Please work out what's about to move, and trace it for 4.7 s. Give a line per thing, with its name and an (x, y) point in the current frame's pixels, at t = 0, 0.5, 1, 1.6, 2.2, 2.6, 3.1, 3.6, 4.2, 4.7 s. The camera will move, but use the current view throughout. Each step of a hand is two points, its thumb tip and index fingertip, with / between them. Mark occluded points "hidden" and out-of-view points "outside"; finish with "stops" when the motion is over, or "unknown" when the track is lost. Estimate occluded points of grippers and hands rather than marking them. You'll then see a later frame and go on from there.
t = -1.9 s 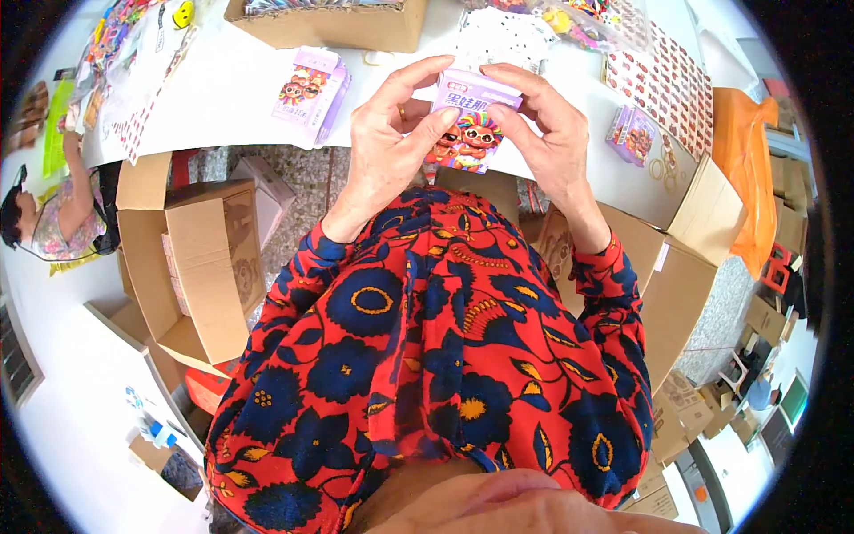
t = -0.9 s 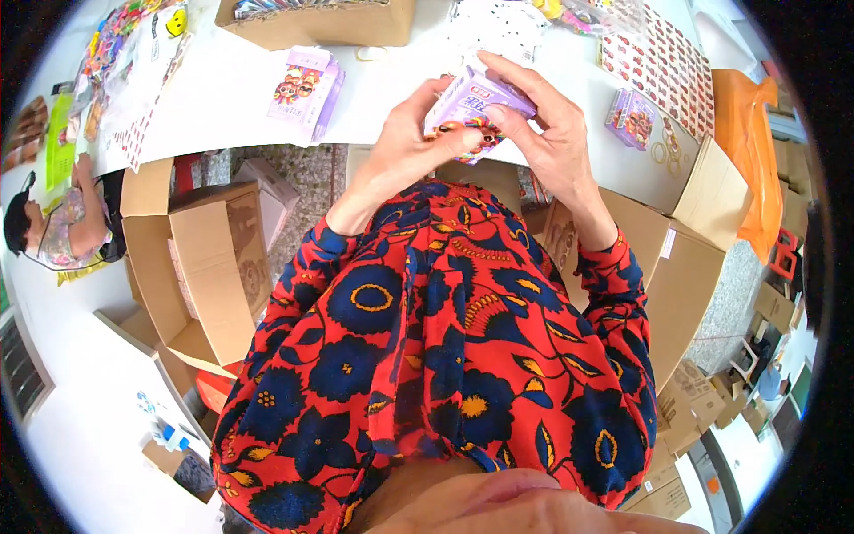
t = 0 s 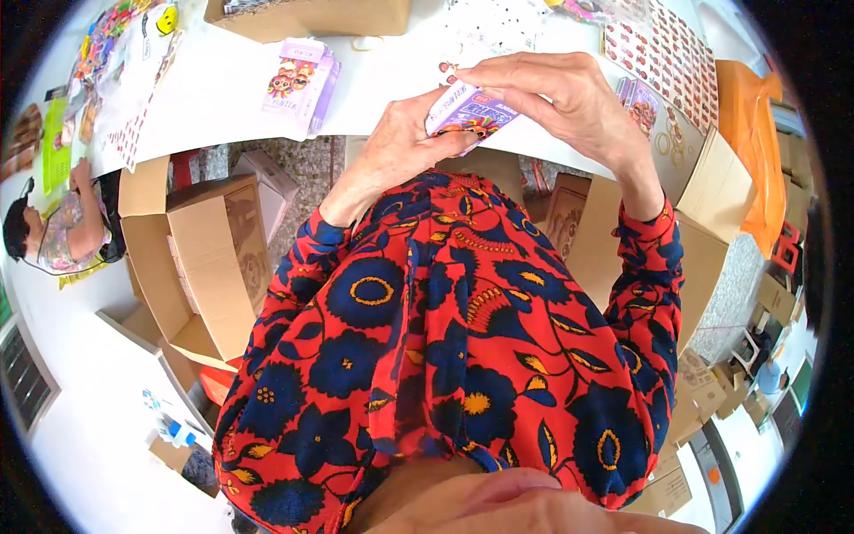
purple cartoon doll box: (470, 115) (469, 110) (474, 114) (459, 107) (485, 110) (638, 105) (649, 119) stops
purple cartoon doll box: (292, 81) (292, 81) (292, 81) (292, 81) (292, 81) (292, 81) (292, 81) (291, 72) (292, 90) (402, 101)
left hand: (470, 139)/(474, 115) (480, 132)/(479, 109) (486, 149)/(485, 116) (465, 106)/(472, 96) (451, 104)/(465, 95) (473, 131)/(473, 93) (327, 80)/(276, 54) (332, 75)/(273, 52) (311, 59)/(305, 33) (390, 91)/(453, 63)
right hand: (497, 92)/(463, 73) (493, 86)/(473, 64) (503, 87)/(475, 66) (485, 97)/(451, 56) (495, 106)/(483, 66) (649, 97)/(640, 80) (664, 105)/(669, 95) (605, 75)/(603, 58) (486, 87)/(476, 66) (437, 117)/(426, 114)

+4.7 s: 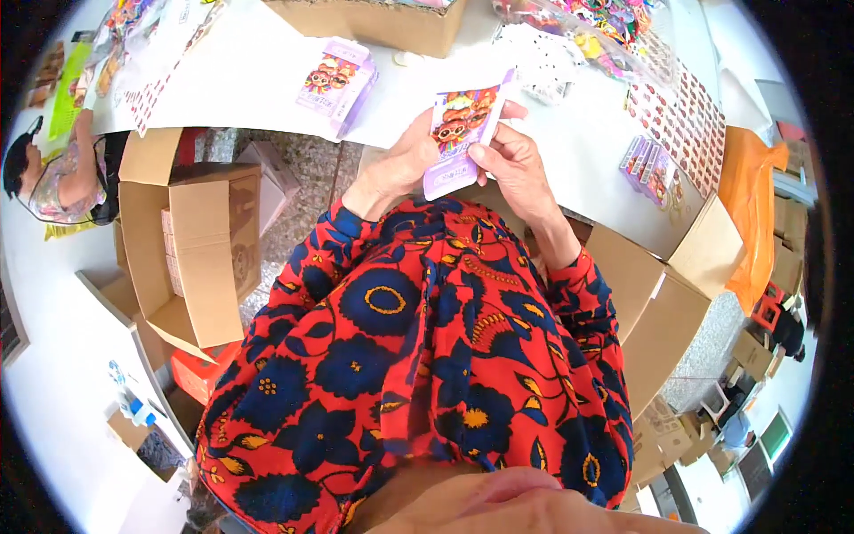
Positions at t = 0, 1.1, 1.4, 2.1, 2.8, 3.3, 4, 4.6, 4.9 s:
purple cartoon doll box: (460, 131) (492, 144) (500, 140) (504, 151) (498, 156) (495, 159) (506, 169) (492, 163) (498, 160)
left hand: (442, 117)/(497, 100) (513, 168)/(497, 101) (513, 160)/(494, 90) (483, 141)/(483, 112) (497, 175)/(496, 133) (497, 170)/(499, 134) (506, 183)/(502, 139) (493, 158)/(494, 129) (495, 156)/(493, 124)
right hand: (468, 147)/(458, 142) (509, 146)/(517, 100) (520, 135)/(530, 104) (521, 139)/(527, 118) (522, 144)/(521, 92) (522, 148)/(507, 119) (529, 137)/(517, 121) (510, 158)/(501, 105) (518, 145)/(507, 109)

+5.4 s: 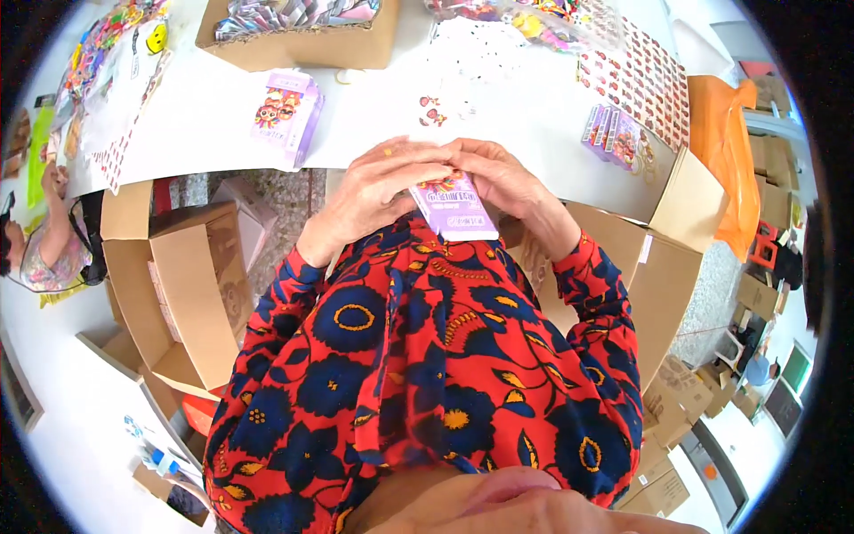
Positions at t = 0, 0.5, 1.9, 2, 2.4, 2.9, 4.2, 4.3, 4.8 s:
purple cartoon doll box: (451, 200) (380, 145) (426, 147) (424, 148) (427, 148) (446, 138) (380, 139) (381, 140) (405, 141)
small clear plastic packet: hidden hidden (481, 74) (481, 74) (489, 74) (471, 88) hidden hidden hidden
small doll sticker: hidden hidden hidden hidden hidden hidden (432, 115) (433, 113) (449, 74)
left hand: (417, 195)/(446, 160) (376, 155)/(373, 137) (420, 154)/(420, 140) (419, 157)/(418, 141) (422, 154)/(422, 141) (438, 148)/(430, 144) (377, 148)/(373, 131) (378, 149)/(374, 132) (398, 151)/(395, 139)
right hand: (456, 151)/(441, 155) (516, 67)/(502, 56) (502, 62)/(491, 51) (501, 63)/(493, 56) (503, 59)/(504, 57) (486, 80)/(488, 77) (440, 118)/(437, 101) (432, 120)/(431, 103) (462, 72)/(460, 66)

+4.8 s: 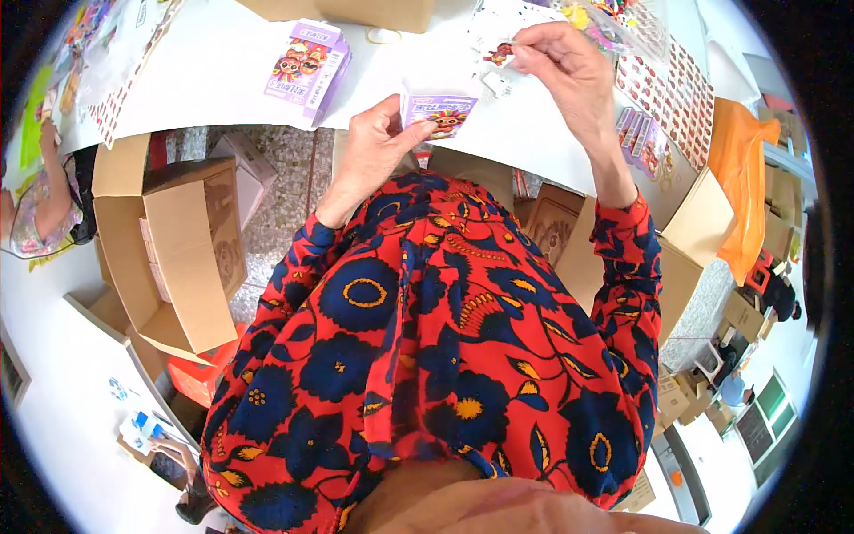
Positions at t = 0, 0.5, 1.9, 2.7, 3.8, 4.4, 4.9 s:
purple cartoon doll box: (438, 115) (454, 113) (412, 94) (433, 99) (453, 108) (455, 112) (455, 96)
blue card packet: hidden hidden outside (447, 28) (454, 64) (458, 87) (454, 80)
left hand: (430, 124)/(427, 111) (442, 126)/(424, 121) (402, 114)/(389, 106) (420, 115)/(408, 109) (443, 121)/(439, 104) (447, 125)/(448, 100) (445, 113)/(446, 89)
right hand: (514, 55)/(512, 49) (484, 52)/(473, 39) outside (475, 21)/outside (505, 63)/(491, 34) outside (548, 6)/outside

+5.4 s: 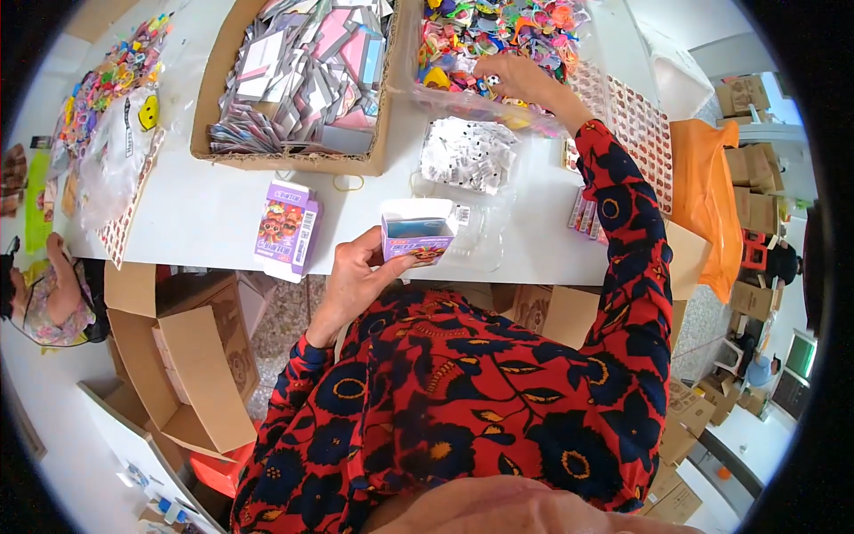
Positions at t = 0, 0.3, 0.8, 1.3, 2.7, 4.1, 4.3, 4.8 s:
purple cartoon doll box: (416, 240) (415, 239) (428, 206) (447, 215) (433, 242) (431, 256) (436, 261) (433, 275)
blue card packet: (415, 227) (415, 225) (426, 183) (447, 186) (431, 216) (424, 224) (432, 230) (436, 245)
pale yellow plastic trinket: hidden hidden (514, 53) (464, 193) hidden hidden hidden hidden
left hand: (410, 260)/(408, 235) (410, 258)/(409, 234) (420, 223)/(416, 210) (438, 230)/(428, 216) (431, 244)/(418, 225) (423, 271)/(382, 207) (423, 269)/(397, 217) (410, 274)/(407, 246)
right hand: (491, 86)/(477, 71) (489, 78)/(482, 71) (531, 47)/(525, 40) (489, 184)/(495, 183) (459, 250)/(441, 223) (451, 257)/(456, 218) (455, 260)/(455, 229) (453, 267)/(455, 194)

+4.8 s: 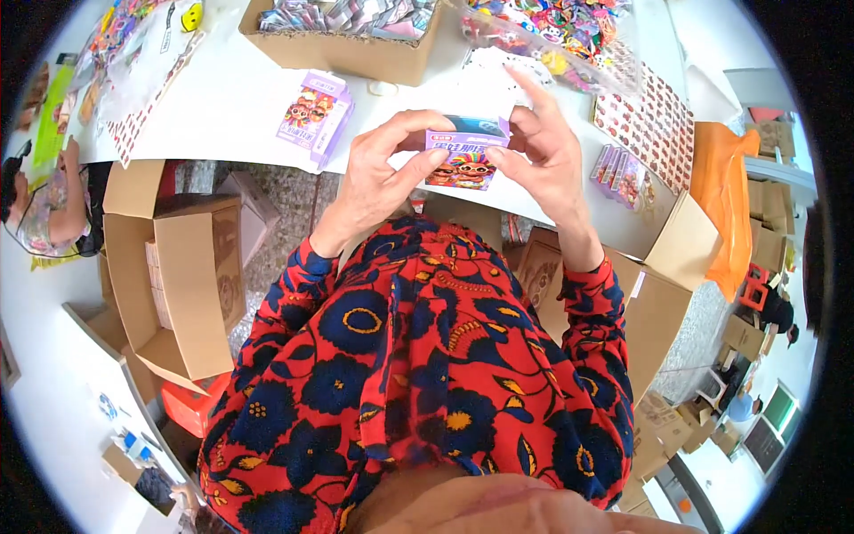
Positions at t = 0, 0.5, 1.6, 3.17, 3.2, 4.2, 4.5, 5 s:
purple cartoon doll box: (464, 158) (451, 169) (434, 246) (425, 245) (424, 245) (622, 171) (632, 177) (646, 180)
left hand: (441, 154)/(442, 126) (435, 163)/(441, 129) (420, 240)/(423, 206) (403, 229)/(415, 209) (403, 229)/(415, 209) (340, 167)/(338, 135) (276, 139)/(261, 112) (333, 129)/(288, 86)
right hand: (487, 151)/(497, 83) (480, 163)/(468, 136) (461, 220)/(453, 217) (461, 220)/(449, 210) (462, 221)/(450, 211) (634, 161)/(633, 140) (650, 172)/(654, 156) (654, 164)/(662, 151)

